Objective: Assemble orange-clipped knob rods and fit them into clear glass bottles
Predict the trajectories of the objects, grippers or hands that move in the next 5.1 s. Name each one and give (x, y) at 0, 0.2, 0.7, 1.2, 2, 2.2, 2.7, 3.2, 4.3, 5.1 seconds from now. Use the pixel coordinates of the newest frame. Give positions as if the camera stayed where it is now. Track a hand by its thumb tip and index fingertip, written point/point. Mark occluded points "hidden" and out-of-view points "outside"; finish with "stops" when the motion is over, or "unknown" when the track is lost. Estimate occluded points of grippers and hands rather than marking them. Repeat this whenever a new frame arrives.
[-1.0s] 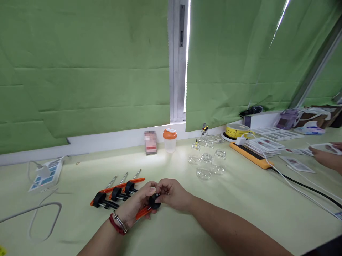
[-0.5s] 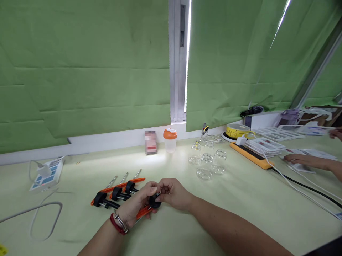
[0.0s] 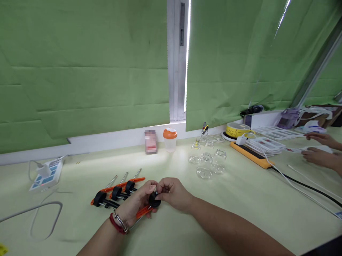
black knob rod with orange clip: (153, 202) (153, 202) (153, 202) (153, 202) (153, 202) (153, 202) (153, 202) (154, 203) (156, 195) (154, 178)
left hand: (155, 186)/(159, 190) (155, 186)/(159, 190) (155, 186)/(160, 191) (155, 185)/(160, 190) (154, 183)/(159, 186) (154, 183)/(159, 186) (154, 184)/(158, 191) (155, 186)/(159, 194) (149, 187)/(164, 183) (132, 170)/(133, 180)
right hand: (156, 199)/(160, 194) (156, 199)/(158, 194) (155, 199)/(158, 194) (156, 198)/(158, 194) (156, 195)/(156, 196) (156, 194)/(155, 197) (157, 195)/(157, 194) (159, 196)/(157, 198) (160, 187)/(148, 189) (167, 185)/(163, 181)

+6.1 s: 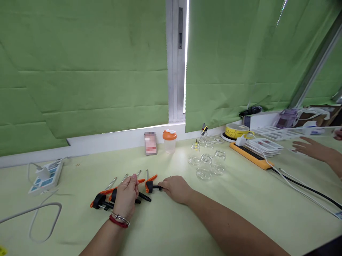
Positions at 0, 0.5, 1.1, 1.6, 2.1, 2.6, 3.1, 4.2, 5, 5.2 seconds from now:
black knob rod with orange clip: (150, 186) (150, 187) (151, 187) (151, 187) (151, 187) (151, 187) (151, 188) (147, 178) (162, 187) (163, 187)
clear glass bottle: (205, 168) (205, 168) (205, 168) (205, 168) (205, 168) (205, 168) (205, 167) (191, 170) (180, 186) (180, 186)
left hand: (138, 173)/(137, 184) (139, 175)/(139, 183) (170, 232)/(164, 212) (167, 224)/(166, 207) (166, 213)/(168, 203) (150, 186)/(147, 177) (153, 194)/(153, 178) (149, 182)/(148, 170) (163, 192)/(164, 177) (165, 193)/(165, 178)
right hand: (165, 188)/(158, 187) (164, 187)/(160, 184) (155, 244)/(163, 223) (155, 229)/(158, 218) (163, 217)/(160, 212) (200, 177)/(199, 172) (201, 174)/(212, 160) (197, 182)/(195, 165) (190, 194)/(181, 177) (191, 194)/(181, 177)

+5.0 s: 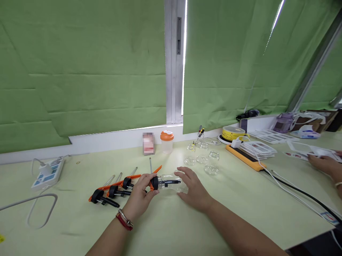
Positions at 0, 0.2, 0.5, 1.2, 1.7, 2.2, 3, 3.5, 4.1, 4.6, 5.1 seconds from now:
left hand: (157, 188)/(158, 175) (158, 189)/(159, 175) (159, 190)/(159, 176) (153, 181)/(152, 174) (155, 184)/(156, 181) (158, 185)/(156, 183) (155, 185)/(153, 184) stops
right hand: (183, 191)/(175, 174) (183, 191)/(174, 175) (183, 191)/(174, 177) (178, 196)/(175, 179) (177, 202)/(175, 180) (179, 199)/(178, 175) (183, 191)/(178, 168) (184, 181)/(179, 167) (182, 186)/(175, 172) (181, 186)/(177, 169) (183, 181)/(174, 175)

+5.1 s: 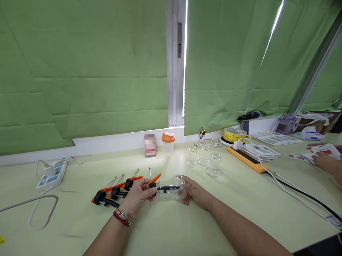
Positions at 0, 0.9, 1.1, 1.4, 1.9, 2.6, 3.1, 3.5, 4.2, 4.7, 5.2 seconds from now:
right hand: (185, 183)/(176, 176) (183, 186)/(179, 172) (183, 191)/(179, 170) (183, 184)/(177, 175) (182, 186)/(178, 172) (183, 183)/(177, 175) (183, 186)/(178, 174) stops

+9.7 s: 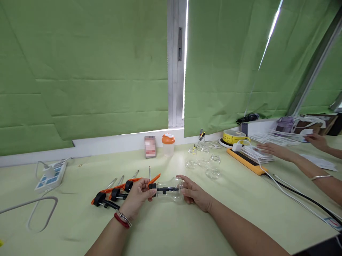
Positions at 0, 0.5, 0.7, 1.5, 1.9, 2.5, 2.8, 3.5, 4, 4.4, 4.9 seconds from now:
black knob rod with orange clip: (153, 188) (154, 186) (160, 184) (177, 167) (173, 158) (177, 154) stops
black knob rod with orange clip: (129, 186) (129, 186) (129, 186) (129, 186) (129, 185) (131, 185) (133, 187) (140, 190) (140, 190) (142, 187) (147, 184)
clear glass bottle: (171, 189) (172, 190) (175, 189) (176, 181) (173, 171) (176, 165) stops
clear glass bottle: (214, 168) (214, 168) (214, 168) (214, 168) (214, 168) (214, 168) (214, 168) (214, 168) (220, 164) (198, 168) (182, 184)
left hand: (158, 189)/(154, 186) (159, 185)/(153, 181) (161, 187)/(157, 178) (129, 180)/(130, 177) (133, 185)/(133, 183) (135, 186)/(135, 183) (137, 185)/(136, 185) (145, 193)/(143, 181) (142, 196)/(144, 183) (144, 192)/(144, 182) (150, 189)/(149, 178)
right hand: (181, 190)/(177, 178) (177, 202)/(175, 178) (176, 204)/(177, 178) (175, 189)/(178, 177) (172, 175)/(177, 165) (174, 170)/(182, 166) (175, 169)/(182, 169) (207, 163)/(224, 155) (209, 165)/(225, 162) (195, 177)/(199, 162) (189, 192)/(180, 173)

